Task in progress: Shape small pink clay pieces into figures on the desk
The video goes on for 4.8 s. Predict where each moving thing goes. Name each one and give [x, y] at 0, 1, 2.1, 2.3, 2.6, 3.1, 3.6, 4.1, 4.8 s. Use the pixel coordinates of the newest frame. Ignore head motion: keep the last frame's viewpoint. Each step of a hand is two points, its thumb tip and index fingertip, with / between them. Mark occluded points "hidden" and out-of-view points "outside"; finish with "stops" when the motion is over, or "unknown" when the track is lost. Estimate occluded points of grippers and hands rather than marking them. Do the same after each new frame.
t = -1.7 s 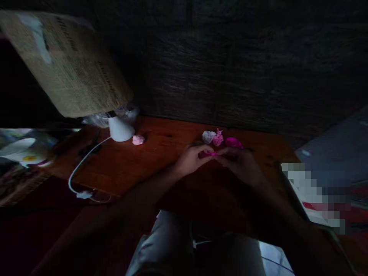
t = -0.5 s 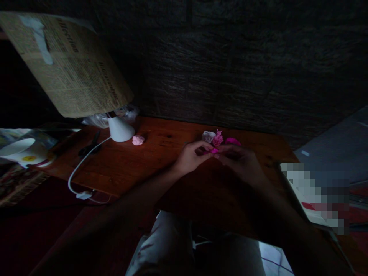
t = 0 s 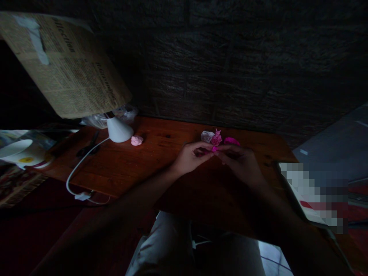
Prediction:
small magenta clay strip: [215, 150] [214, 150] [216, 147] [215, 148] [214, 150] [213, 150] [214, 152] [213, 155] [209, 166]
left hand: [215, 156]/[214, 150] [214, 151]/[212, 150] [216, 152]/[216, 148] [218, 155]/[216, 148] [216, 154]/[214, 150] [217, 156]/[215, 150] [218, 156]/[216, 151] [206, 152]/[205, 147] [213, 157]/[212, 149]

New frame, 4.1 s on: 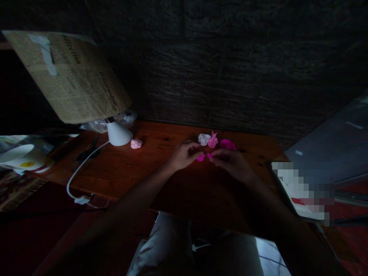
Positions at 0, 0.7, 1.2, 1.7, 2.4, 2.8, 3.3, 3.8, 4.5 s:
larger magenta clay piece: [201, 157] [205, 154] [207, 154] [209, 156] [208, 155] [207, 156] [209, 157] [208, 156] [207, 153]
small magenta clay strip: [209, 156] [206, 167] stops
left hand: [203, 154]/[202, 149] [209, 158]/[209, 150] [210, 159]/[210, 154] [210, 159]/[211, 155] [211, 157]/[212, 154] [209, 155]/[211, 153] [207, 156]/[210, 152] [208, 157]/[209, 151] [211, 162]/[212, 149]
right hand: [210, 159]/[209, 157] [210, 156]/[208, 153] [210, 157]/[209, 154] [213, 159]/[210, 156] [212, 156]/[209, 152] [214, 155]/[210, 151] [216, 155]/[215, 149] [222, 150]/[224, 145] [210, 156]/[209, 151]

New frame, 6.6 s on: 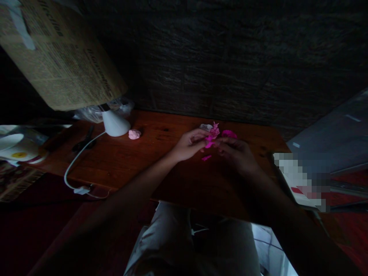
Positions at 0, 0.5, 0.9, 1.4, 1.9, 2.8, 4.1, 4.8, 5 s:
larger magenta clay piece: [210, 141] [196, 142] [198, 143] [207, 142] [209, 144] [200, 143] [197, 141] hidden hidden
left hand: [211, 142]/[210, 138] [199, 146]/[202, 143] [197, 149]/[204, 145] [209, 149]/[208, 141] [212, 152]/[212, 143] [201, 143]/[204, 139] [207, 142]/[209, 140] [202, 160]/[213, 163] [207, 160]/[212, 159]
right hand: [214, 145]/[214, 143] [219, 142]/[217, 137] [216, 149]/[214, 143] [211, 148]/[208, 145] [212, 149]/[211, 149] [215, 147]/[214, 147] [219, 142]/[215, 137] [221, 140]/[219, 136] [222, 139]/[222, 134]

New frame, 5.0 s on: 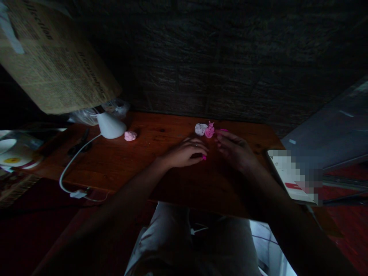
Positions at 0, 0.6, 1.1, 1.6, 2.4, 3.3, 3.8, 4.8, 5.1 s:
larger magenta clay piece: hidden hidden hidden [195, 145] [208, 142] [205, 139] [205, 138] [205, 136] [217, 139]
small magenta clay strip: [204, 157] [208, 150] [207, 150] [207, 148] [208, 150] [205, 147] [206, 143] [204, 143] [208, 146]
left hand: [204, 159]/[208, 158] [211, 158]/[211, 151] [211, 156]/[208, 151] [210, 154]/[208, 149] [206, 148]/[210, 142] [204, 146]/[204, 140] [203, 148]/[204, 140] [203, 143]/[203, 138] [208, 152]/[207, 147]
right hand: [217, 138]/[216, 133] [218, 138]/[216, 136] [215, 141]/[214, 137] [217, 138]/[216, 135] [215, 141]/[212, 140] [216, 139]/[215, 137] [216, 138]/[217, 139] [222, 137]/[224, 133] [220, 138]/[221, 133]

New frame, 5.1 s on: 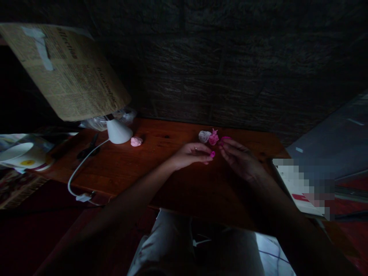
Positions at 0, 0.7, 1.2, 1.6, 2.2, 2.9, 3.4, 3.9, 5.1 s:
larger magenta clay piece: [221, 147] [214, 150] [214, 153] [214, 153] [213, 152] [211, 151] [199, 152] [198, 152] [208, 151]
small magenta clay strip: [212, 154] [213, 165] stops
left hand: [212, 160]/[211, 154] [214, 155]/[214, 149] [212, 153]/[214, 151] [211, 154]/[214, 152] [212, 154]/[214, 151] [210, 151]/[211, 152] [197, 149]/[200, 151] [199, 151]/[201, 152] [208, 153]/[206, 148]
right hand: [224, 146]/[225, 141] [217, 151]/[216, 146] [215, 153]/[213, 148] [213, 153]/[215, 151] [215, 153]/[215, 148] [212, 154]/[212, 152] [215, 149]/[213, 147] [217, 150]/[216, 148] [213, 153]/[209, 150]

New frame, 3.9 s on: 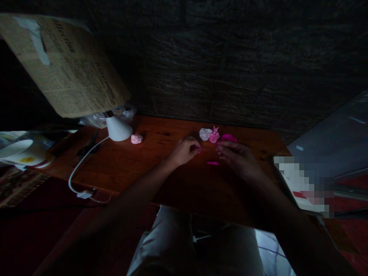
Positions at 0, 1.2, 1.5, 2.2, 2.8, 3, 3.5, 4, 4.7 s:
larger magenta clay piece: [199, 150] [208, 148] [210, 148] [200, 149] [208, 146] [209, 146] [209, 151] [204, 145] [207, 146]
left hand: [199, 149]/[202, 149] [209, 150]/[207, 145] [209, 149]/[208, 145] [204, 152]/[207, 151] [212, 153]/[212, 144] [211, 152]/[212, 143] [213, 158]/[212, 150] [208, 152]/[208, 146] [210, 152]/[210, 143]
right hand: [218, 147]/[217, 145] [214, 150]/[210, 148] [215, 149]/[213, 145] [216, 151]/[216, 146] [214, 150]/[212, 148] [214, 150]/[213, 148] [214, 153]/[212, 154] [220, 150]/[218, 148] [220, 148]/[219, 148]

